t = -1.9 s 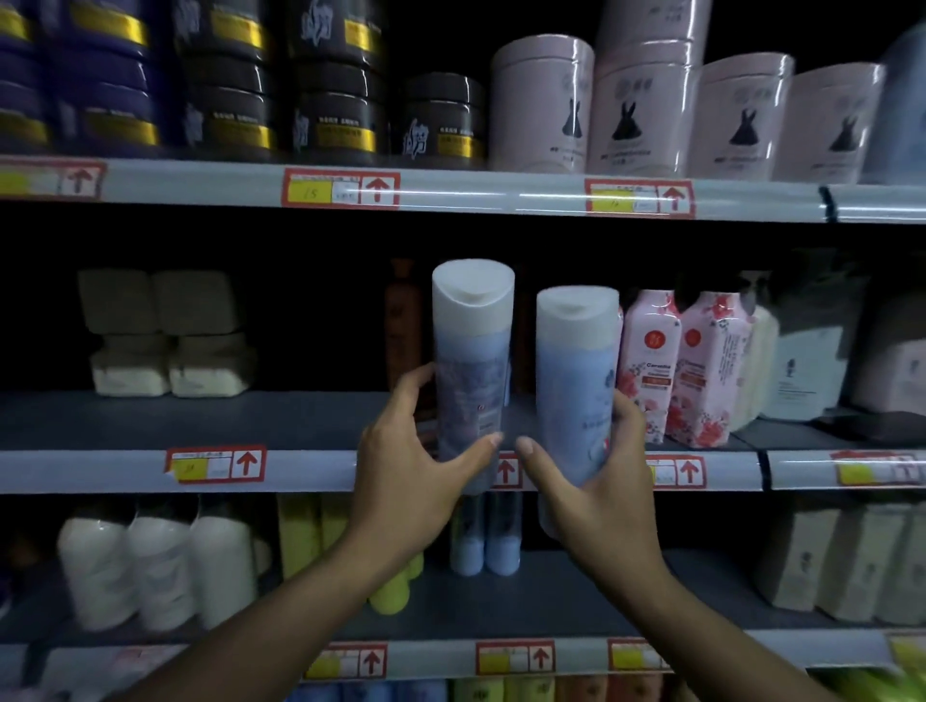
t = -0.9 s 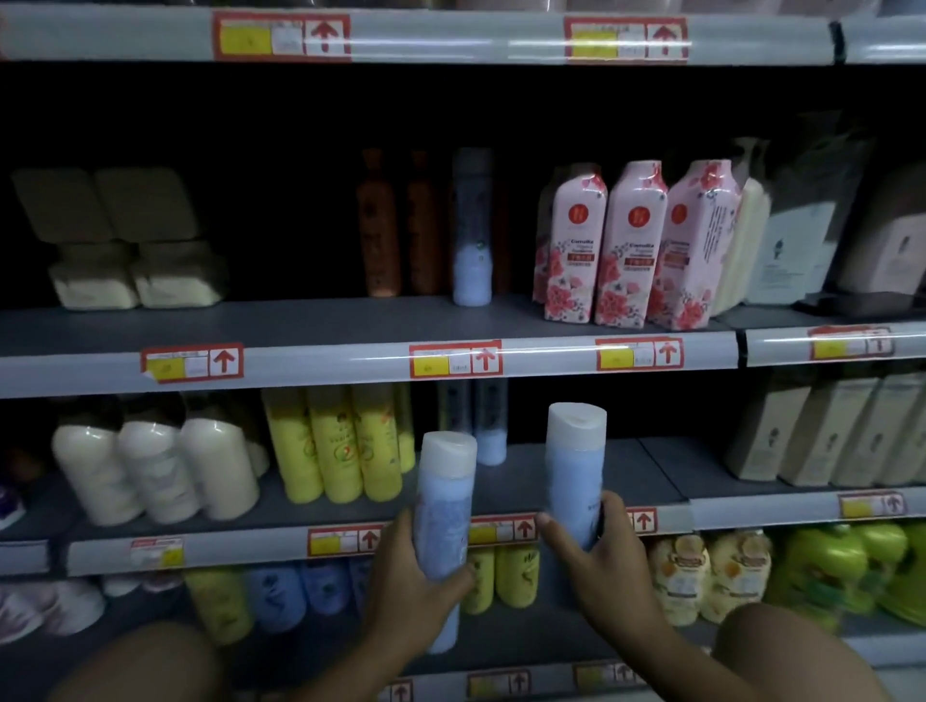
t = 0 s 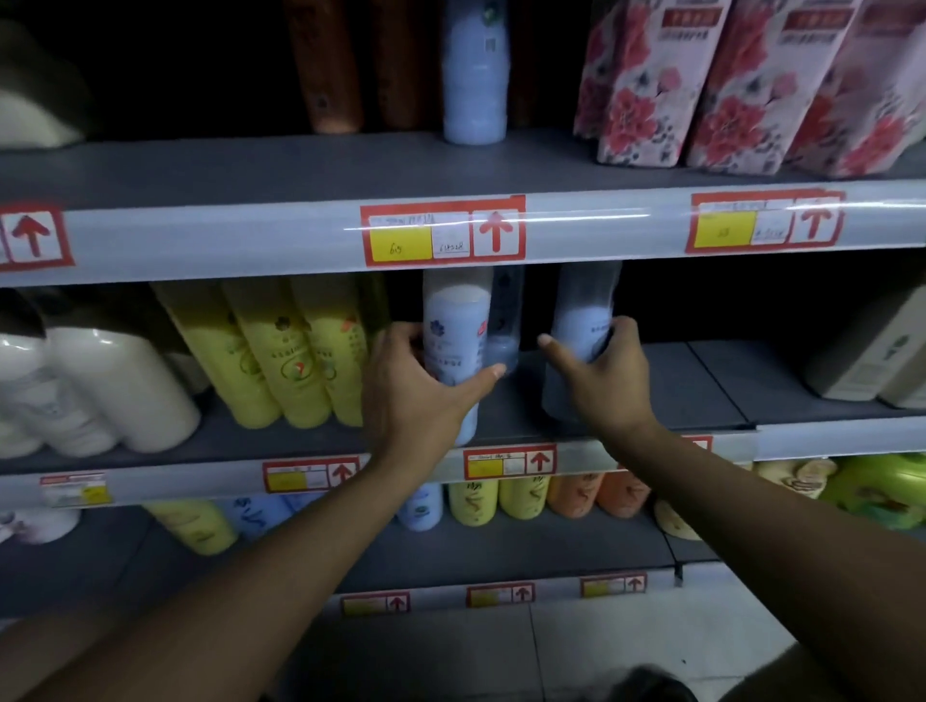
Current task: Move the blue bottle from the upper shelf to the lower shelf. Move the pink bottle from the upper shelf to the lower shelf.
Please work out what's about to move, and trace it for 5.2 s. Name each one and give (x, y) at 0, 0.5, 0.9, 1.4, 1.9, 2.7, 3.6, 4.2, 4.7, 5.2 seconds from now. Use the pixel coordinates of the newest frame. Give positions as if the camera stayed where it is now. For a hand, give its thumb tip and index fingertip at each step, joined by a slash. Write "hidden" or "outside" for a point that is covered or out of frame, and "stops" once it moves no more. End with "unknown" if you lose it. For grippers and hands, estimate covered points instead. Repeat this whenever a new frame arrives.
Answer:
blue bottle with white cap: (456, 347) (450, 324) (449, 330) (446, 327) (442, 328) (445, 349) stops
blue bottle with white cap: (582, 330) (565, 314) (557, 315) (549, 310) (549, 312) (557, 327) stops
blue bottle with white cap: (476, 65) (476, 65) (476, 65) (476, 65) (476, 65) (476, 65) (476, 65) (476, 65) (476, 65) outside
pink floral pump bottle: (861, 84) (861, 84) (861, 84) (861, 84) (861, 84) (861, 84) (861, 84) (861, 84) (861, 84) outside
left hand: (503, 366)/(433, 341) (490, 359)/(427, 344) (474, 374)/(428, 342) (472, 372)/(424, 343) (476, 370)/(419, 345) (445, 427)/(419, 379) (375, 287)/(349, 191) (444, 122)/(423, 40) (504, 56)/(434, 22) (512, 32)/(440, 40)
right hand: (546, 339)/(590, 335) (530, 345)/(574, 324) (537, 352)/(575, 341) (530, 343)/(555, 342) (529, 343)/(556, 339) (542, 375)/(580, 340) (493, 298)/(501, 244) (654, 105)/outside outside outside

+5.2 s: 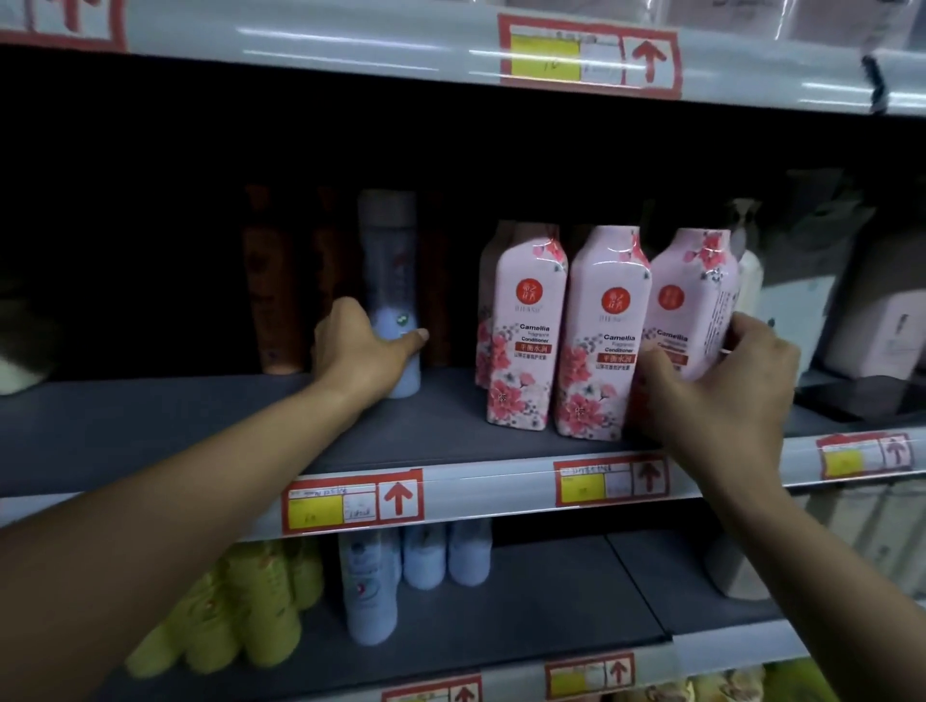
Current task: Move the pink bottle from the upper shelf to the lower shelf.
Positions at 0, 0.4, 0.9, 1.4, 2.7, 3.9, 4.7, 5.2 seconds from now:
blue bottle with white cap: (389, 292) (400, 288) (405, 302) (437, 696) (446, 565) (425, 546) stops
pink floral pump bottle: (687, 321) (723, 320) (883, 362) (854, 637) (666, 693) (564, 539) (549, 520) (548, 518)
left hand: (424, 328)/(371, 329) (420, 356)/(362, 293) (436, 439)/(351, 331) outside (491, 582)/(427, 580) (446, 605)/(428, 624) (443, 594)/(441, 630) (445, 594)/(442, 634)
right hand: (643, 336)/(691, 326) (668, 356)/(756, 328) (807, 430)/outside outside/(897, 611) outside/(668, 643) (561, 552)/(576, 522) (554, 528)/(553, 500) (527, 551)/(551, 535)

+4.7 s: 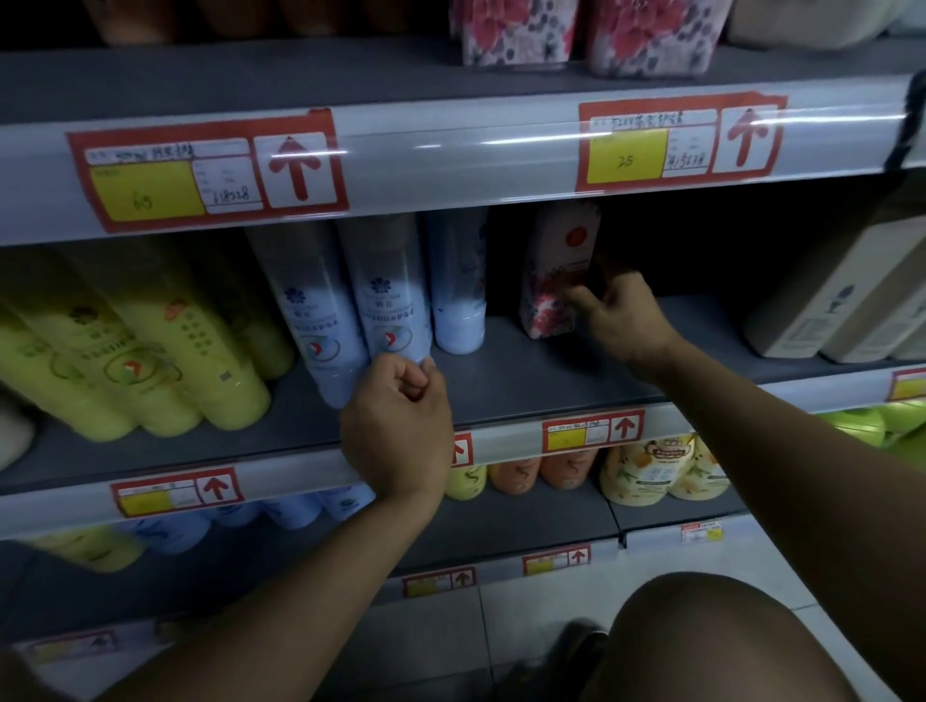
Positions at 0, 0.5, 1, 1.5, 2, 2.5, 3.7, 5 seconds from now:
pink floral pump bottle: (518, 32) (518, 32) (518, 32) (518, 32) (518, 32) (518, 32) outside (531, 408)
pink floral pump bottle: (655, 36) (655, 36) (655, 36) (655, 36) (655, 36) (655, 36) outside outside
left hand: (423, 357)/(419, 391) (425, 356)/(420, 395) (425, 356)/(418, 398) (445, 375)/(423, 396) (459, 301)/(426, 315) (519, 59)/outside outside (663, 555)/(540, 347)
right hand: (563, 287)/(564, 257) (528, 315)/(558, 299) (514, 313)/(557, 300) (551, 323)/(572, 300) (688, 262)/(664, 228) outside outside (859, 456)/outside

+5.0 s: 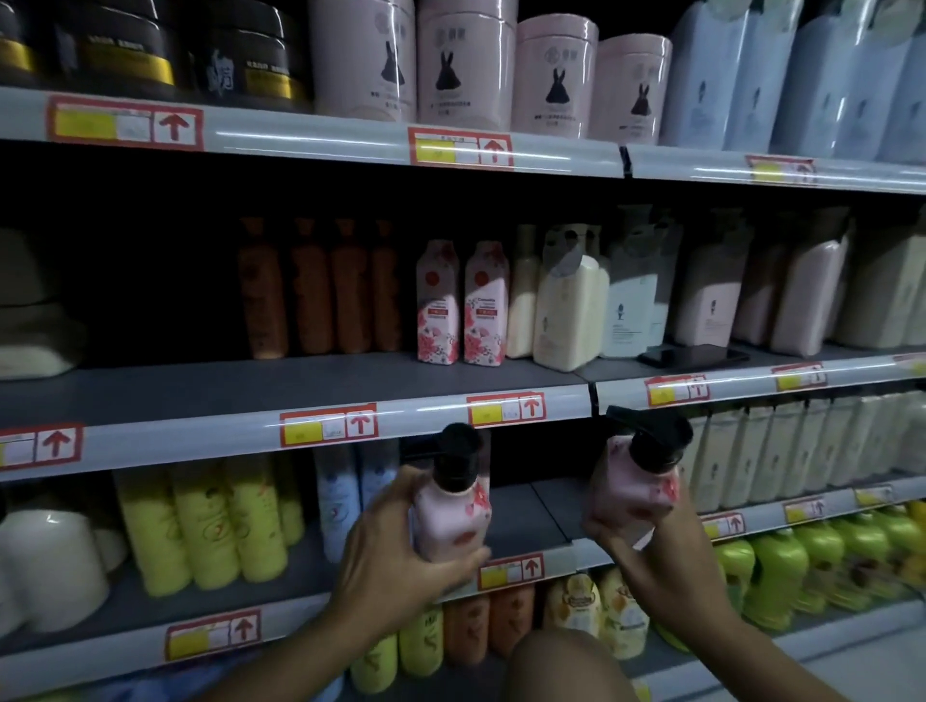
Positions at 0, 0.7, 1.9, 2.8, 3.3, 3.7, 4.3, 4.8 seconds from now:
pink floral pump bottle: (451, 514) (480, 545) (474, 466) (474, 462) (476, 468) (474, 482) stops
pink floral pump bottle: (631, 492) (567, 504) (524, 457) (508, 453) (507, 465) stops
left hand: (489, 548)/(447, 480) (493, 549)/(464, 515) (505, 484)/(453, 477) (506, 479)/(453, 475) (490, 496)/(458, 478) (470, 501)/(465, 462) (408, 434)/(417, 412) (366, 385)/(375, 365)
right hand: (588, 531)/(612, 492) (541, 540)/(561, 505) (504, 477)/(524, 473) (495, 489)/(510, 471) (510, 498)/(514, 477) (522, 486)/(513, 469) (513, 412)/(507, 416) (500, 379)/(503, 355)

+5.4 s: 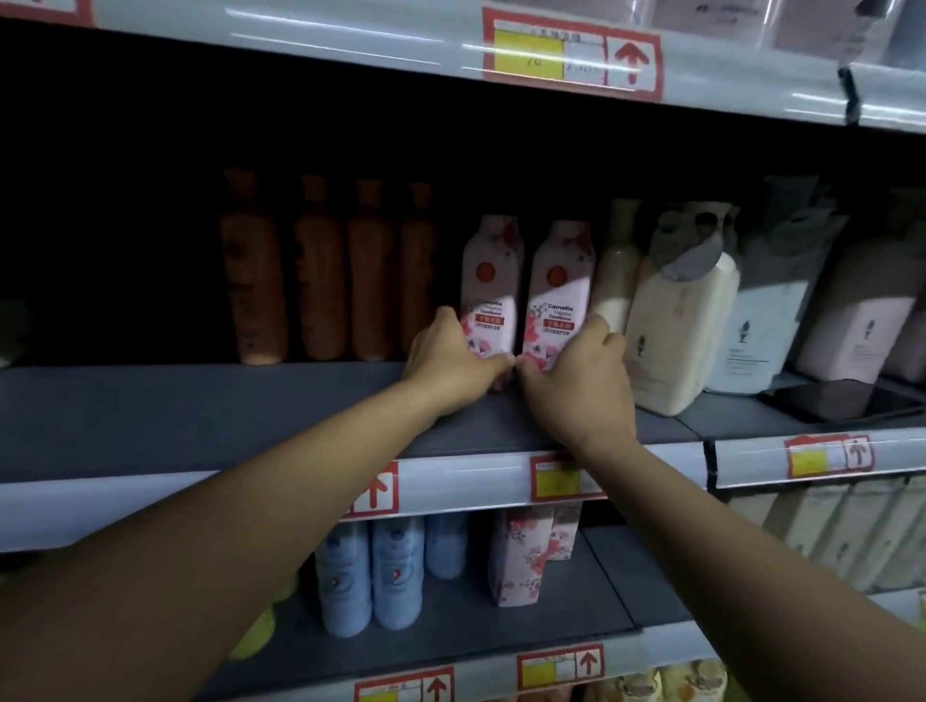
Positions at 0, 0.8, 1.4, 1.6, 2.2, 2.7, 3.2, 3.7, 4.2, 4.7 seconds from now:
pink floral pump bottle: (491, 297) (472, 322) (481, 321) (539, 324) (696, 607) (651, 640) (616, 628) (618, 576) (598, 544) (589, 548)
pink floral pump bottle: (557, 300) (544, 318) (612, 332) (686, 345) (815, 611) (740, 646) (677, 626) (678, 585) (662, 566) (659, 559)
left hand: (514, 358)/(467, 332) (516, 372)/(466, 320) (533, 427)/(443, 298) (620, 472)/(512, 323) outside/(670, 597) outside/(628, 633) outside/(595, 624) (655, 629)/(591, 570) (615, 586)/(574, 551) (607, 586)/(559, 561)
right hand: (521, 354)/(579, 333) (498, 376)/(548, 337) (533, 418)/(596, 364) (591, 453)/(662, 382) outside/(774, 676) outside/(715, 676) (646, 695)/(658, 655) (643, 635)/(658, 601) (639, 617)/(647, 584) (634, 608)/(651, 590)

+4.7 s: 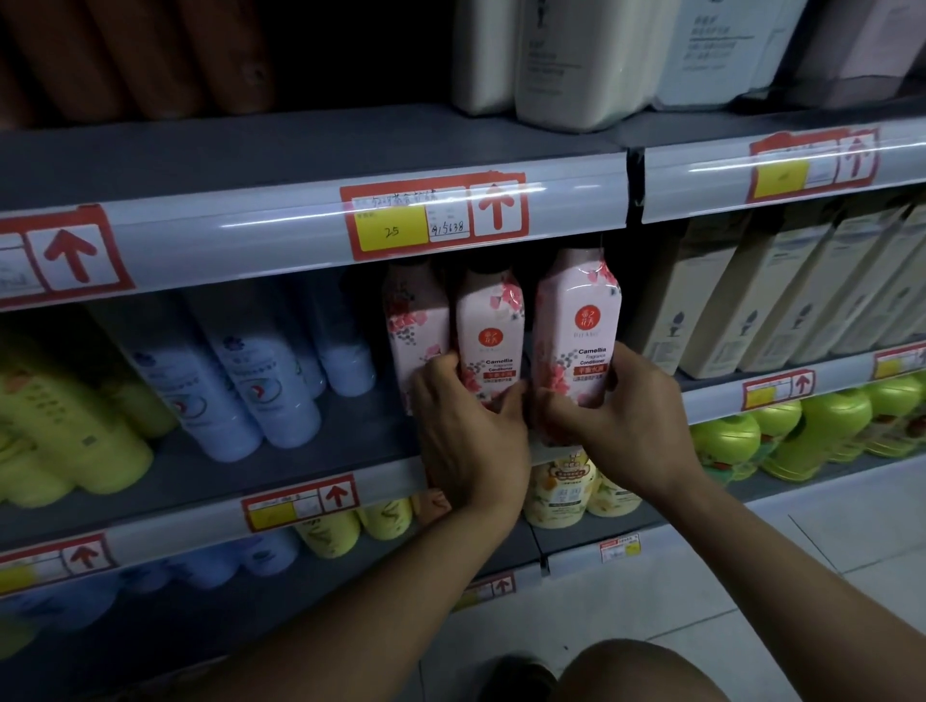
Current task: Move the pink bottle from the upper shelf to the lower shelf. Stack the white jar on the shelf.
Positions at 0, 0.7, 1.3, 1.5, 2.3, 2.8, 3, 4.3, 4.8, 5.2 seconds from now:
pink floral pump bottle: (417, 326) (417, 326) (415, 331) (415, 329) (423, 346) (423, 346) hidden hidden hidden hidden
pink floral pump bottle: (491, 337) (482, 335) (474, 327) (474, 327) (474, 327) (474, 327) (474, 327) hidden hidden hidden
pink floral pump bottle: (576, 339) (547, 332) (542, 321) (542, 320) (527, 327) (527, 327) (527, 327) hidden hidden hidden
left hand: (520, 378)/(463, 359) (486, 384)/(453, 376) (474, 385)/(387, 351) (469, 379)/(389, 342) (407, 392)/(382, 357) (64, 418)/outside outside outside unknown
right hand: (543, 395)/(568, 375) (516, 383)/(540, 338) (510, 387)/(547, 333) (506, 385)/(548, 336) (520, 382)/(550, 340) (221, 427)/(232, 365) outside outside unknown

